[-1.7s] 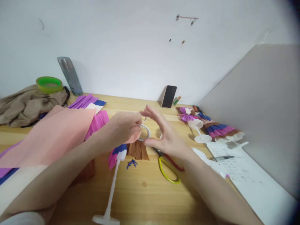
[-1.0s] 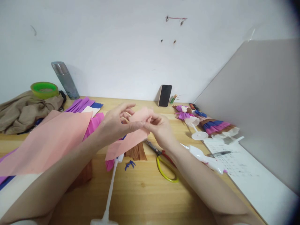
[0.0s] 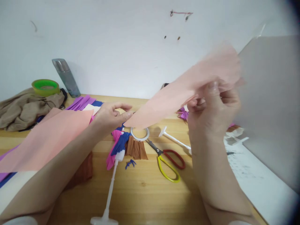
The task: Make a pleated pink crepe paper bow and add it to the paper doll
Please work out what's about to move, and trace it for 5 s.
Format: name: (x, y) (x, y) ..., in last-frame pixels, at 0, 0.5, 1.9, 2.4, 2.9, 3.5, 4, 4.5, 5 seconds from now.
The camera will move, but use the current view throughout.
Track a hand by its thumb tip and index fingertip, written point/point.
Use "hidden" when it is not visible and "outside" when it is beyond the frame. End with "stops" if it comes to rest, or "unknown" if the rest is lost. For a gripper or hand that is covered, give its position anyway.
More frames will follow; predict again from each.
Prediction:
small pink crepe paper piece: (187, 89) (150, 102) (139, 110) (139, 108) (138, 111) (139, 113) (142, 112) (141, 114) (140, 114)
right hand: (205, 80)/(208, 87) (158, 101)/(158, 107) (150, 106)/(149, 105) (151, 108)/(150, 106) (149, 110)/(148, 108) (152, 107)/(152, 108) (153, 107)/(155, 107) (150, 110)/(153, 107) (152, 110)/(153, 110)

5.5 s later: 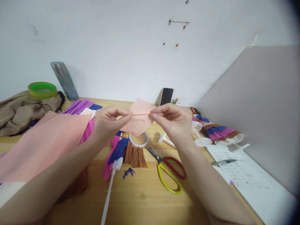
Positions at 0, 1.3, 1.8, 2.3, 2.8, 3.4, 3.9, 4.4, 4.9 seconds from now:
small pink crepe paper piece: (140, 117) (139, 116) (140, 116) (139, 118) (139, 117) (139, 118) (138, 120) (138, 121) (138, 123)
left hand: (130, 117)/(128, 117) (130, 115)/(126, 114) (131, 117)/(129, 117) (130, 116)/(128, 115) (135, 121)/(133, 113) (134, 118)/(131, 119) (132, 117)/(130, 114) (130, 116)/(133, 120) (133, 117)/(131, 119)
right hand: (151, 114)/(152, 114) (148, 119)/(152, 112) (151, 115)/(154, 113) (150, 116)/(153, 115) (150, 115)/(147, 112) (151, 115)/(146, 113) (151, 114)/(145, 111) (151, 114)/(147, 117) (149, 115)/(149, 115)

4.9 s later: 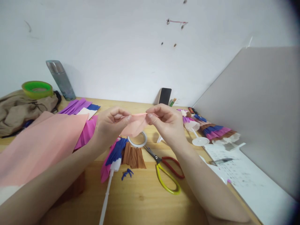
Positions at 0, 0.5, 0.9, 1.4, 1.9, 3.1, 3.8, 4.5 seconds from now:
left hand: (131, 117)/(129, 119) (133, 119)/(131, 121) (136, 120)/(131, 120) (134, 119)/(128, 121) (134, 121)/(131, 124) (137, 121)/(134, 123) (137, 123)/(134, 122) (136, 122)/(139, 119)
right hand: (148, 116)/(148, 115) (148, 116)/(149, 115) (151, 116)/(150, 115) (147, 119)/(145, 110) (142, 123)/(146, 119) (147, 120)/(153, 119) (142, 123)/(144, 122) (142, 122)/(140, 120)

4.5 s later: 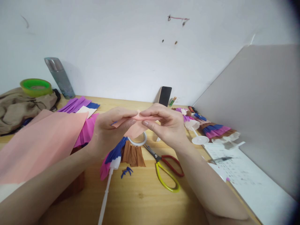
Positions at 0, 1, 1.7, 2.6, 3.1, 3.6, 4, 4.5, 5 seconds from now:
small pink crepe paper piece: (136, 126) (137, 127) (136, 131) (134, 130) (136, 120) (133, 128) (126, 118) (137, 115) (134, 124)
left hand: (136, 120)/(139, 117) (131, 118)/(138, 123) (136, 120)/(135, 126) (134, 120)/(135, 124) (123, 110)/(123, 106) (132, 118)/(130, 124) (127, 111)/(125, 115) (135, 110)/(143, 115) (139, 126)/(135, 112)
right hand: (142, 120)/(140, 118) (143, 118)/(139, 120) (141, 120)/(143, 126) (141, 119)/(141, 124) (152, 110)/(150, 112) (145, 116)/(142, 115) (128, 130)/(125, 118) (141, 116)/(138, 113) (141, 120)/(137, 120)

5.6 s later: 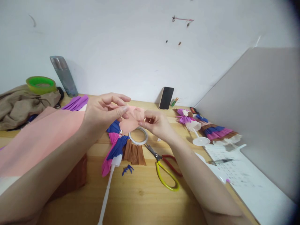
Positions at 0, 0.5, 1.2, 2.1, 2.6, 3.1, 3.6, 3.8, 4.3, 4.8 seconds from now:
small pink crepe paper piece: (132, 120) (145, 121) (144, 126) (143, 124) (140, 122) stops
left hand: (130, 108)/(126, 110) (129, 106)/(122, 108) (138, 118)/(132, 106) (142, 124)/(141, 115) (136, 113)/(132, 119) (132, 111)/(131, 116) (137, 115)/(134, 119) (139, 117)/(138, 118) (138, 115)/(133, 119) (140, 118)/(135, 121)
right hand: (138, 122)/(141, 124) (152, 115)/(150, 116) (141, 117)/(142, 118) (140, 116)/(142, 117) (149, 113)/(151, 102) (143, 117)/(144, 102) (142, 117)/(144, 111) (142, 117)/(145, 115) (150, 114)/(151, 104) (143, 117)/(143, 115)

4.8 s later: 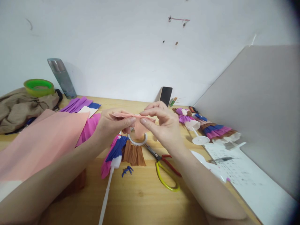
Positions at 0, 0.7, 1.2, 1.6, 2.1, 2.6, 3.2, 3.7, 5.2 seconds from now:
small pink crepe paper piece: (138, 122) (137, 118) (138, 112) (137, 112) (138, 107) (138, 110) stops
left hand: (138, 119)/(133, 122) (137, 118)/(135, 119) (138, 120)/(133, 117) (136, 117)/(133, 116) (133, 114)/(131, 114) (132, 114)/(129, 115) (133, 114)/(128, 115) (133, 115)/(129, 116) (133, 115)/(130, 107)
right hand: (140, 118)/(140, 115) (139, 117)/(143, 117) (142, 115)/(146, 117) (144, 114)/(145, 114) (146, 113)/(150, 114) (145, 113)/(151, 116) (145, 113)/(151, 114) (145, 114)/(151, 117) (146, 113)/(150, 110)

